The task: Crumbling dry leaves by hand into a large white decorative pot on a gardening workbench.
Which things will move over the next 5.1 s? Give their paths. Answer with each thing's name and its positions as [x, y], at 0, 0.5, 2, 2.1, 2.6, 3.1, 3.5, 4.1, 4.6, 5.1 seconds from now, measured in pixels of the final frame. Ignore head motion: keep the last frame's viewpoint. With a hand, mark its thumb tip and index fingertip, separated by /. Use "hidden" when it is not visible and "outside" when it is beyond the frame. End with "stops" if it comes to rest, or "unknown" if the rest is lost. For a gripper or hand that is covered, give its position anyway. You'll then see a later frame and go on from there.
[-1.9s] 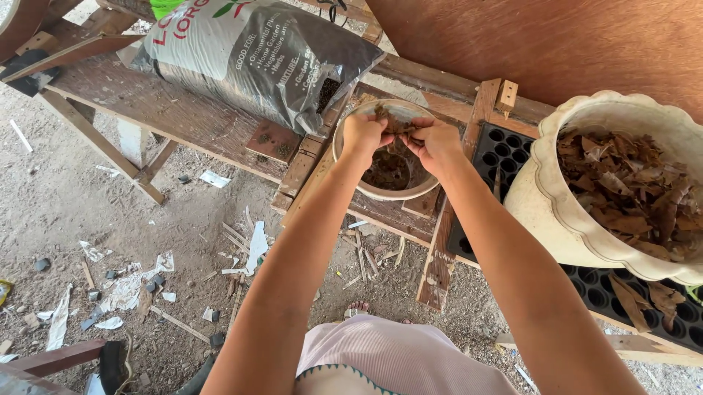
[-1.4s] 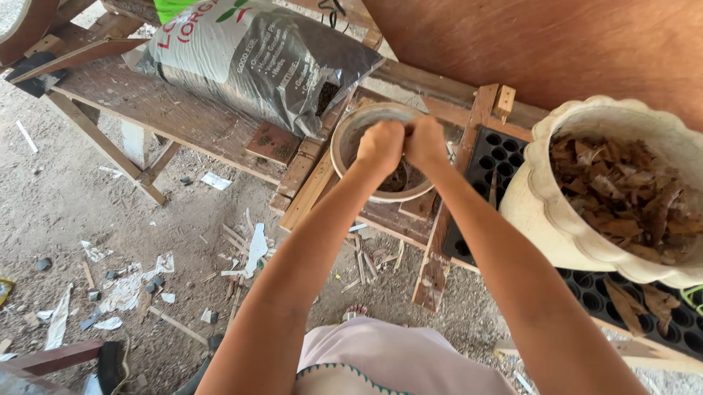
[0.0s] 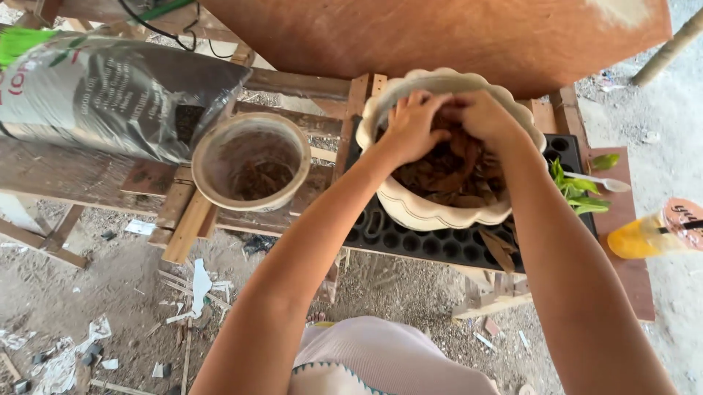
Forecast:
handful of dry brown leaves: hidden hidden [418, 95] [418, 96] [426, 108] [441, 104] [436, 98] [421, 110] [429, 102] [427, 88]
left hand: [449, 135]/[452, 95] [430, 104]/[420, 112] [408, 79]/[400, 90] [410, 79]/[407, 88] [419, 83]/[407, 93] [445, 106]/[421, 114] [422, 90]/[413, 99] [385, 77]/[408, 96] [430, 100]/[418, 103] [412, 85]/[406, 94]
right hand: [442, 112]/[434, 109] [432, 113]/[428, 116] [456, 100]/[453, 101] [454, 101]/[462, 106] [425, 114]/[425, 101] [456, 88]/[457, 81] [457, 90]/[446, 86] [424, 124]/[422, 122] [429, 118]/[426, 127] [438, 107]/[453, 117]

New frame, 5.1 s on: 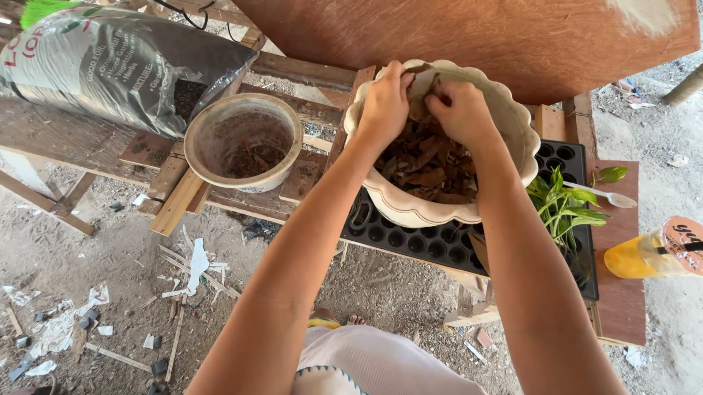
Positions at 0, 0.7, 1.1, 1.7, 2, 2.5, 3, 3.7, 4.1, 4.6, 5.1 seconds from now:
handful of dry brown leaves: [422, 79] [421, 88] [417, 89] [391, 67] [352, 49] [216, 81] [228, 112] hidden hidden hidden hidden
left hand: [407, 75]/[400, 84] [417, 94]/[423, 78] [400, 96]/[406, 76] [378, 80]/[382, 55] [352, 58]/[349, 57] [237, 92]/[240, 99] [238, 120]/[239, 126] [254, 142]/[248, 111] [349, 86]/[350, 65] [427, 122]/[428, 93] [414, 106]/[408, 94]
right hand: [432, 100]/[446, 112] [434, 95]/[436, 77] [421, 94]/[420, 96] [398, 68]/[395, 70] [352, 49]/[356, 49] [247, 45]/[265, 75] [226, 109]/[228, 104] [290, 87]/[282, 72] [402, 136]/[420, 105] [426, 115]/[432, 92] [433, 89]/[437, 91]

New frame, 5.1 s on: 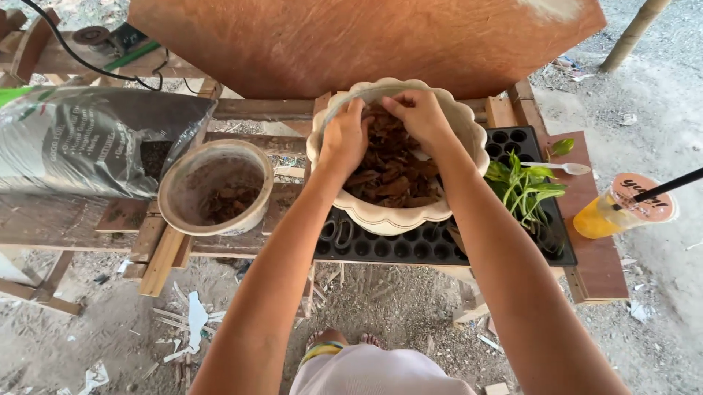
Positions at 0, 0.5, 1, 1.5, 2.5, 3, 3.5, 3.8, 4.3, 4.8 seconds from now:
handful of dry brown leaves: [378, 117] [386, 117] [387, 106] [384, 111] [368, 109] [374, 115] [374, 96] [375, 101] [378, 115] [378, 109]
left hand: [370, 120]/[362, 109] [377, 112]/[369, 114] [392, 119]/[375, 94] [365, 112]/[363, 107] [362, 104]/[358, 101] [382, 113]/[372, 105] [371, 107]/[355, 100] [364, 105]/[367, 94] [377, 123]/[374, 117] [379, 120]/[372, 112]
right hand: [383, 101]/[387, 102] [387, 107]/[389, 99] [387, 98]/[387, 89] [404, 105]/[405, 94] [380, 94]/[379, 98] [380, 101]/[384, 98] [367, 136]/[364, 127] [382, 111]/[392, 102] [383, 111]/[384, 116] [378, 111]/[374, 106]

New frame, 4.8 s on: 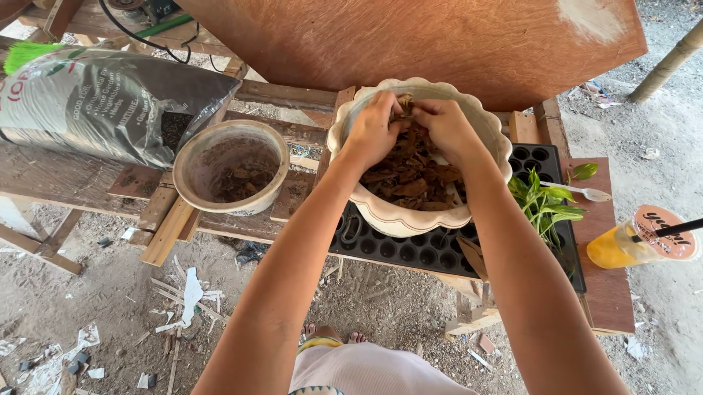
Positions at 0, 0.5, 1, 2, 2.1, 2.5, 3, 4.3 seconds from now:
handful of dry brown leaves: [404, 109] [400, 115] [393, 101] [219, 130] [231, 147] hidden hidden hidden
left hand: [403, 121]/[397, 112] [392, 120]/[395, 110] [376, 110]/[383, 94] [240, 148]/[234, 143] [235, 156]/[231, 154] [264, 159]/[226, 133] [376, 107]/[381, 101] [391, 121]/[389, 115]
right hand: [404, 111]/[400, 105] [407, 120]/[403, 108] [403, 103]/[399, 100] [268, 130]/[259, 117] [258, 135]/[251, 122] [317, 76]/[316, 65] [373, 156]/[378, 140] [396, 127]/[395, 118]

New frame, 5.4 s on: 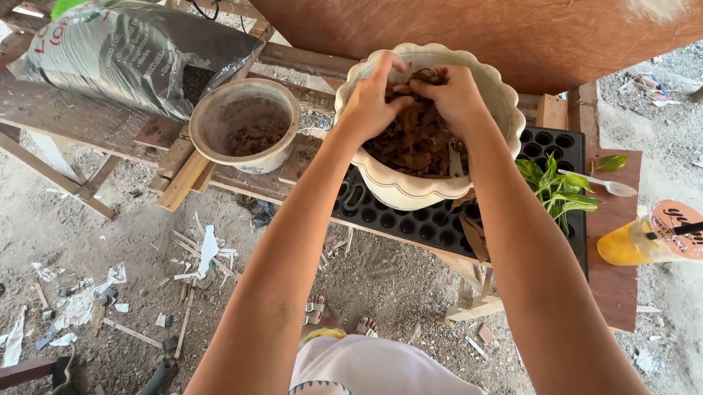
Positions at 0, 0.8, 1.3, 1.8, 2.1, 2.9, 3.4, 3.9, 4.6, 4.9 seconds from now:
handful of dry brown leaves: [420, 81] [411, 81] [417, 78] [409, 77] [411, 72] [416, 91] [423, 81] [412, 83] [397, 85] [386, 76]
left hand: [413, 100]/[405, 74] [377, 99]/[394, 95] [402, 96]/[401, 75] [394, 82]/[391, 93] [387, 73]/[389, 92] [396, 87]/[383, 103] [398, 95]/[396, 91] [384, 101]/[393, 95] [383, 91]/[383, 81] [379, 82]/[376, 76]
right hand: [409, 84]/[409, 84] [409, 96]/[414, 96] [421, 88]/[421, 83] [412, 87]/[403, 85] [411, 80]/[403, 82] [431, 82]/[437, 84] [418, 85]/[417, 86] [408, 91]/[409, 95] [387, 112]/[400, 115] [408, 111]/[420, 113]

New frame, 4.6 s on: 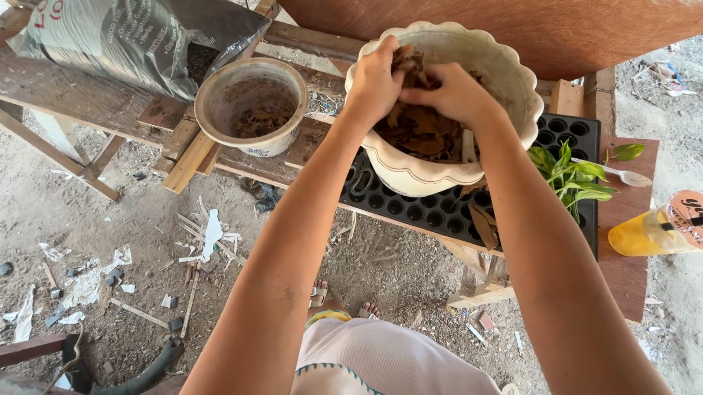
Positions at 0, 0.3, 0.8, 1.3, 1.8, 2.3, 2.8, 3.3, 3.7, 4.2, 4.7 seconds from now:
handful of dry brown leaves: [410, 66] [398, 57] [431, 66] [427, 68] [441, 59] [425, 74] [426, 63] [434, 63] [451, 51] [427, 66] [426, 63]
left hand: [394, 73]/[395, 62] [390, 63]/[388, 56] [415, 81]/[403, 73] [396, 79]/[405, 79] [403, 82]/[412, 75] [388, 86]/[408, 81] [388, 82]/[401, 67] [411, 80]/[414, 69] [436, 100]/[424, 92] [394, 84]/[401, 76] [386, 76]/[394, 58]
right hand: [399, 95]/[412, 98] [419, 95]/[432, 97] [428, 67]/[434, 70] [410, 84]/[427, 77] [420, 69]/[437, 62] [413, 85]/[426, 89] [413, 65]/[413, 72] [442, 55]/[459, 55] [448, 37]/[469, 34] [413, 75]/[413, 72] [458, 75]/[443, 63]

